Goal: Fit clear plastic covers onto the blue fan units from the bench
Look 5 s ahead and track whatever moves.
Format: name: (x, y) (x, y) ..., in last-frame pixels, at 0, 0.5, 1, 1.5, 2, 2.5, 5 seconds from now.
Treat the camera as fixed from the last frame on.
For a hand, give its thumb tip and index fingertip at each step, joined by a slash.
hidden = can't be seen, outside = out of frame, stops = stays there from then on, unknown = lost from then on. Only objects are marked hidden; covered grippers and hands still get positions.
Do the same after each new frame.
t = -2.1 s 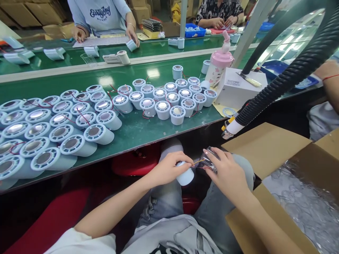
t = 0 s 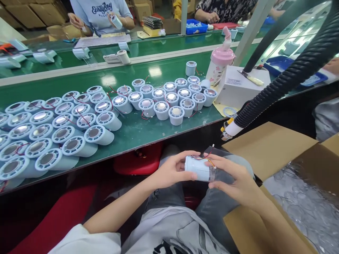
blue fan unit: (197, 169) (197, 173) (196, 177) (198, 180) (198, 182) (196, 180) (190, 65)
clear plastic cover: (207, 170) (205, 175) (204, 178) (205, 182) (205, 184) (202, 182) (190, 68)
blue fan unit: hidden hidden hidden (129, 115) (129, 115) (129, 115) (147, 146)
left hand: (199, 179)/(200, 155) (197, 184)/(200, 157) (193, 201)/(200, 160) (191, 207)/(203, 166) (191, 209)/(203, 172) (192, 199)/(196, 163) (141, 141)/(152, 138)
right hand: (209, 180)/(204, 165) (207, 186)/(205, 169) (207, 188)/(204, 168) (209, 174)/(205, 174) (208, 166)/(200, 189) (207, 192)/(199, 178) (222, 174)/(214, 158)

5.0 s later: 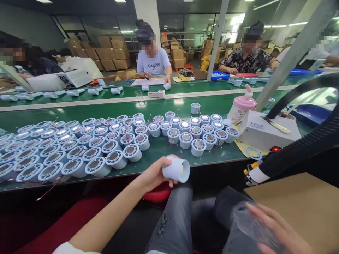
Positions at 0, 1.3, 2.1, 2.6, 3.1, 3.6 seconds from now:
blue fan unit: (176, 169) (216, 201) (218, 208) (220, 200) (240, 184) (239, 184)
clear plastic cover: (253, 227) (223, 207) (225, 214) (226, 205) (240, 192) (238, 192)
left hand: (172, 163)/(179, 162) (216, 222)/(219, 190) (214, 235)/(225, 194) (216, 220)/(223, 181) (241, 185)/(246, 172) (241, 188)/(245, 173)
right hand: (251, 224)/(241, 201) (226, 225)/(222, 205) (231, 224)/(227, 203) (234, 208)/(229, 197) (252, 197)/(245, 192) (252, 197)/(243, 192)

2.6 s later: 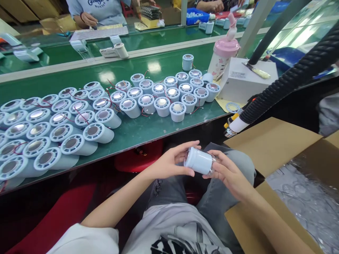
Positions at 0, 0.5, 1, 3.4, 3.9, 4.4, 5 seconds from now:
blue fan unit: (199, 161) (215, 142) (214, 142) hidden hidden hidden hidden
clear plastic cover: (204, 163) (216, 148) (215, 148) hidden hidden hidden hidden
blue fan unit: hidden hidden hidden hidden (201, 158) (184, 167) (198, 164)
clear plastic cover: hidden hidden hidden (330, 225) (304, 195) (202, 164) (205, 166)
left hand: (196, 178)/(201, 143) (218, 142)/(222, 129) (217, 145)/(221, 131) unknown
right hand: (212, 163)/(207, 155) (227, 149)/(220, 147) (226, 150)/(219, 147) (327, 205)/(333, 206) (294, 192)/(286, 178) (200, 173)/(192, 168) (213, 155)/(218, 168)

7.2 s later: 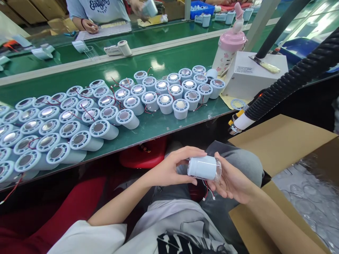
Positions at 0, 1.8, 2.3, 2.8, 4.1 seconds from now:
blue fan unit: (202, 168) (92, 19) (108, 53) (113, 65) (117, 72)
clear plastic cover: (210, 169) (104, 21) (112, 56) (115, 68) (118, 75)
blue fan unit: hidden (138, 110) (138, 110) (138, 110) (144, 117)
clear plastic cover: hidden hidden (311, 161) (226, 131) (200, 170)
left hand: (198, 188)/(208, 157) (105, 23)/(86, 1) unknown
right hand: (211, 156)/(209, 181) (269, 161)/(274, 166) (322, 160)/(313, 165) (231, 133)/(230, 131) (207, 164)/(194, 161)

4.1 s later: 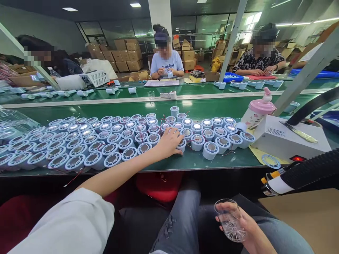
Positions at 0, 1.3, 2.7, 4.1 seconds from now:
blue fan unit: (180, 145) (223, 209) (227, 212) (244, 206)
clear plastic cover: (230, 220) (233, 215) (235, 217) (254, 215)
left hand: (182, 153)/(183, 139) (223, 233)/(231, 200) (221, 237)/(233, 196) (239, 216)/(246, 186)
right hand: (241, 215)/(223, 206) (238, 205)/(241, 220) (242, 216)/(236, 204) (259, 225)/(259, 208)

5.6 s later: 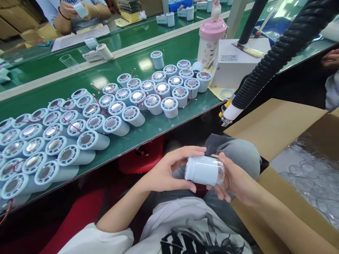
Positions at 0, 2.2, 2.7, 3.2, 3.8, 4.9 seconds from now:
blue fan unit: (202, 170) (125, 57) (114, 59) stops
clear plastic cover: (210, 171) (127, 59) (116, 63) stops
blue fan unit: (133, 116) (133, 116) (132, 119) (154, 150) (188, 163) (212, 138)
clear plastic cover: hidden hidden hidden hidden (207, 163) (218, 143)
left hand: (195, 197)/(205, 157) (137, 50)/(127, 48) (140, 126)/(128, 111) (151, 144)/(154, 141) (198, 180)/(196, 155) (213, 139)/(213, 128)

